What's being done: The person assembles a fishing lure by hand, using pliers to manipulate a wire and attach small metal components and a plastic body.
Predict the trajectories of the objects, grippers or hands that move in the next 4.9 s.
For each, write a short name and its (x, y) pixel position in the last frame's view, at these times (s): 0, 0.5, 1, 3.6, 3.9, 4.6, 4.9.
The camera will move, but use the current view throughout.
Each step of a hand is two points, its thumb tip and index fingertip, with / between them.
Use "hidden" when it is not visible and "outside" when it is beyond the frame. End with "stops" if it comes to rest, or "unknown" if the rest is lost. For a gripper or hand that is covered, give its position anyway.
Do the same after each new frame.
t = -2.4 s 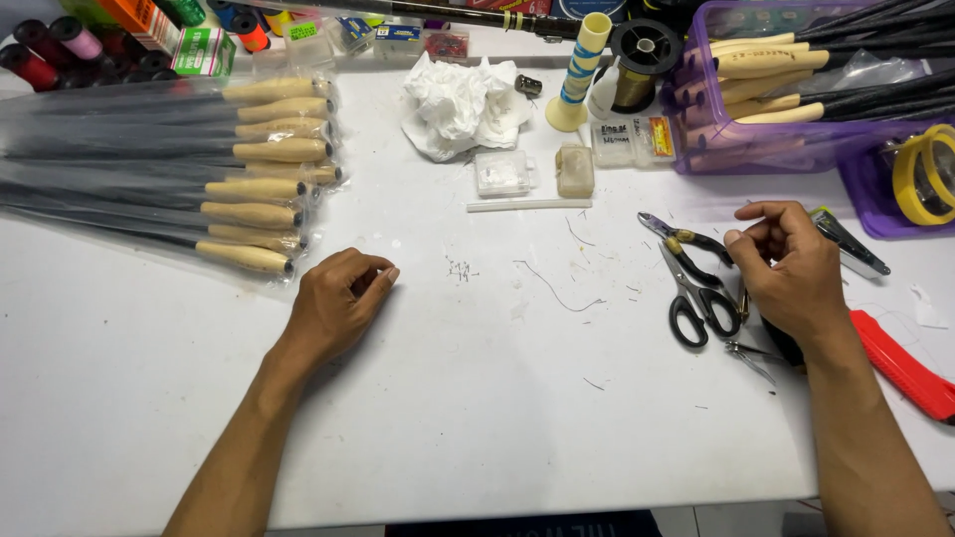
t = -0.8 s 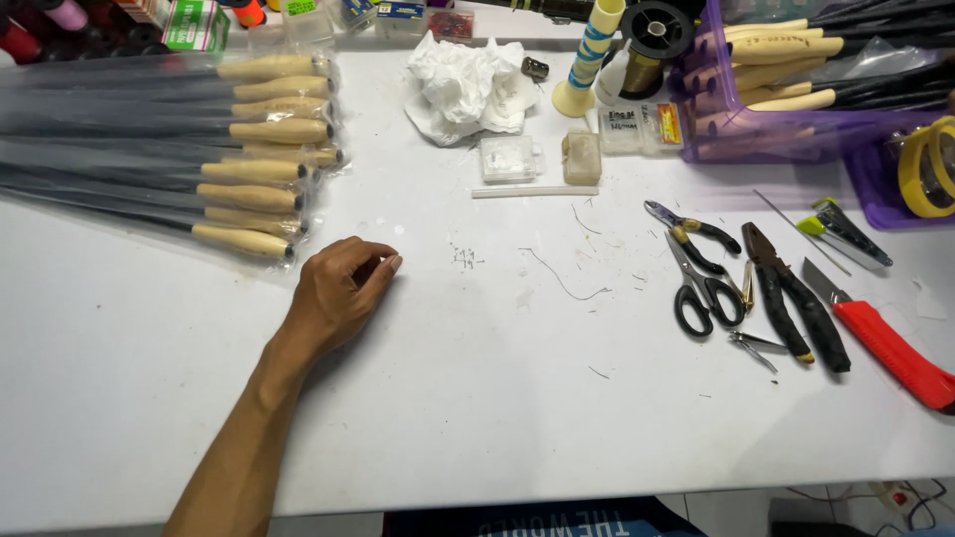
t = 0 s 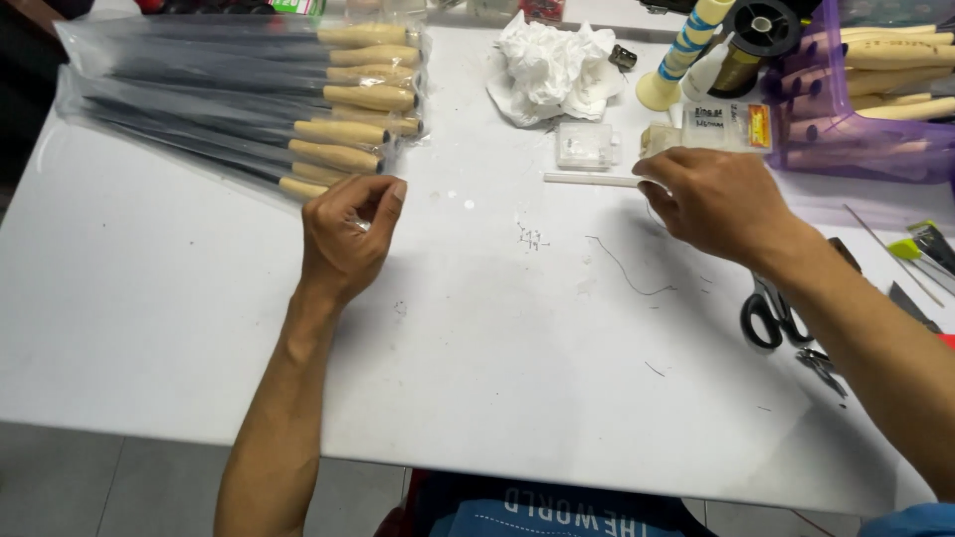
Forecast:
translucent white glue stick: (600, 179) (593, 175) (487, 164) (474, 159) stops
left hand: (400, 188)/(400, 194) (369, 233)/(331, 179) (377, 215)/(340, 174) (459, 185)/(467, 173) (458, 181)/(468, 173) (506, 215)/(511, 209) (489, 204)/(515, 199)
right hand: (645, 186)/(638, 172) (623, 184)/(611, 176) (510, 170)/(496, 162) unknown

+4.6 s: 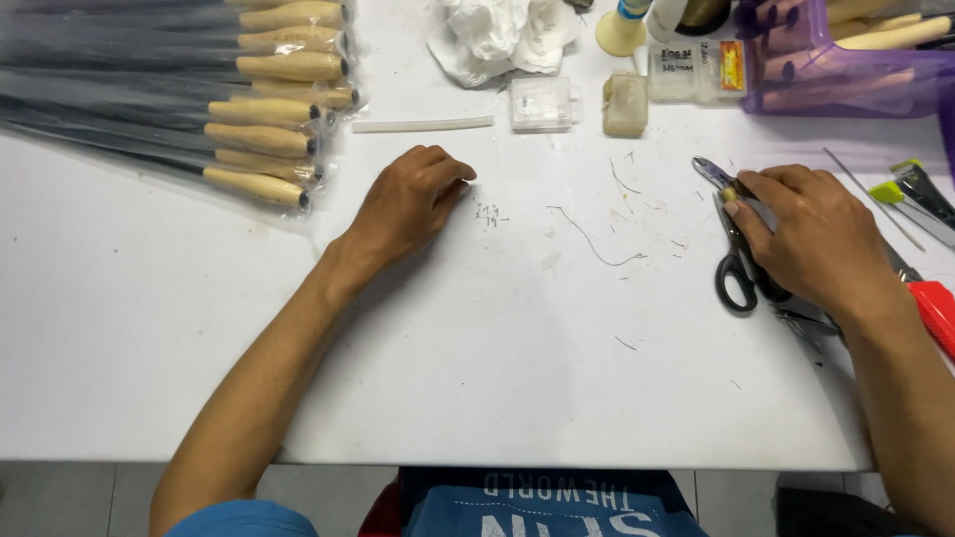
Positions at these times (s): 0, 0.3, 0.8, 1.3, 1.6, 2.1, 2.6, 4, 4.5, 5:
small clear box with handwritten label: (675, 70) (675, 70) (673, 72) (685, 76) (626, 209) (558, 295) (562, 302) (570, 296) stops
left hand: (462, 186)/(467, 179) (443, 176)/(469, 168) (440, 201)/(429, 215) (430, 203)/(415, 223) (494, 257)/(481, 222) (544, 316)/(553, 258) (544, 318)/(551, 249) (517, 247)/(511, 225) (474, 198)/(467, 200) (468, 184)/(462, 190)
right hand: (735, 207)/(745, 178) (714, 193)/(726, 157) (701, 108)/(680, 21) (701, 112)/(677, 33) (620, 248)/(619, 170) (573, 319)/(553, 274) (576, 309)/(553, 270) (743, 211)/(749, 176) (730, 203)/(744, 173) (742, 195)/(746, 175)

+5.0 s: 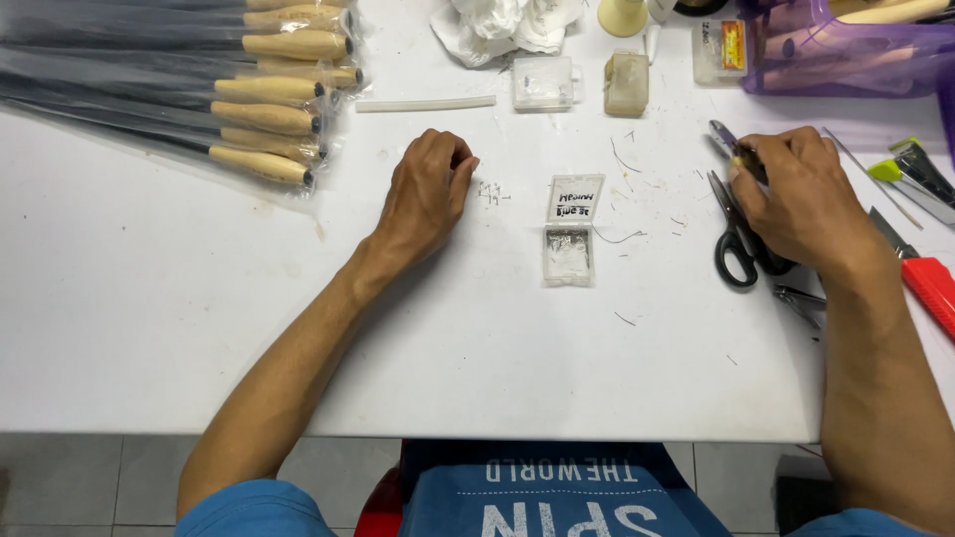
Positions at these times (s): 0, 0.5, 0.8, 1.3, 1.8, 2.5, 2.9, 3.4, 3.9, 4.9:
small black and yellow cutting pliers: (739, 155) (747, 165) (643, 234) (634, 225) (636, 234) (605, 284) (599, 292) (602, 293) (613, 299) (598, 300)
left hand: (469, 162)/(463, 167) (494, 176)/(488, 187) (565, 231)/(552, 224) (576, 245)/(573, 237) (582, 264)/(579, 223) (564, 269)/(539, 232) (566, 273)/(542, 233) (568, 269)/(543, 229) (573, 276)/(547, 235) (574, 261)/(580, 250)
right hand: (740, 172)/(744, 152) (790, 159)/(710, 160) (611, 251)/(612, 239) (593, 249)/(601, 226) (596, 259)/(603, 234) (582, 288)/(549, 278) (572, 292)/(535, 291) (585, 293)/(554, 284) (582, 288)/(567, 304) (555, 312)/(566, 343)

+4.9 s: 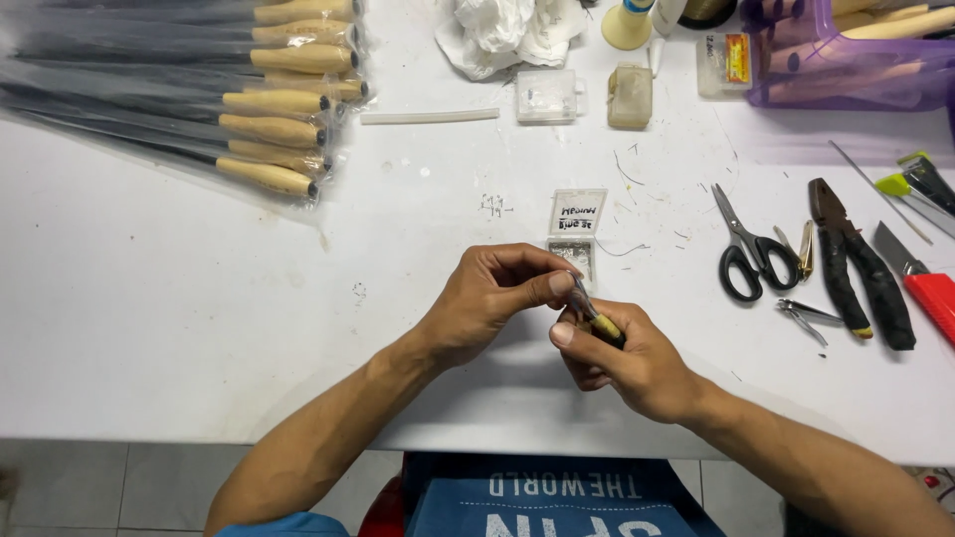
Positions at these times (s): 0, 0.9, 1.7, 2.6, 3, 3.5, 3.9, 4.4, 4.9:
small black and yellow cutting pliers: (597, 319) (596, 311) (596, 296) (581, 299) (584, 297) (585, 297) (589, 296) (596, 308) (596, 314)
left hand: (574, 278)/(580, 266) (577, 271)/(577, 260) (588, 253)/(581, 244) (457, 180)/(456, 178) (452, 178)/(462, 168) (479, 194)/(479, 191) (511, 193)/(506, 190) (554, 275)/(545, 257) (570, 287)/(554, 263)
right hand: (554, 328)/(566, 360) (542, 335)/(578, 343) (558, 301)/(568, 313) (579, 323)/(535, 294) (581, 322)/(538, 291) (583, 319)/(539, 290) (583, 318)/(544, 291) (582, 326)/(548, 298) (578, 327)/(549, 312)

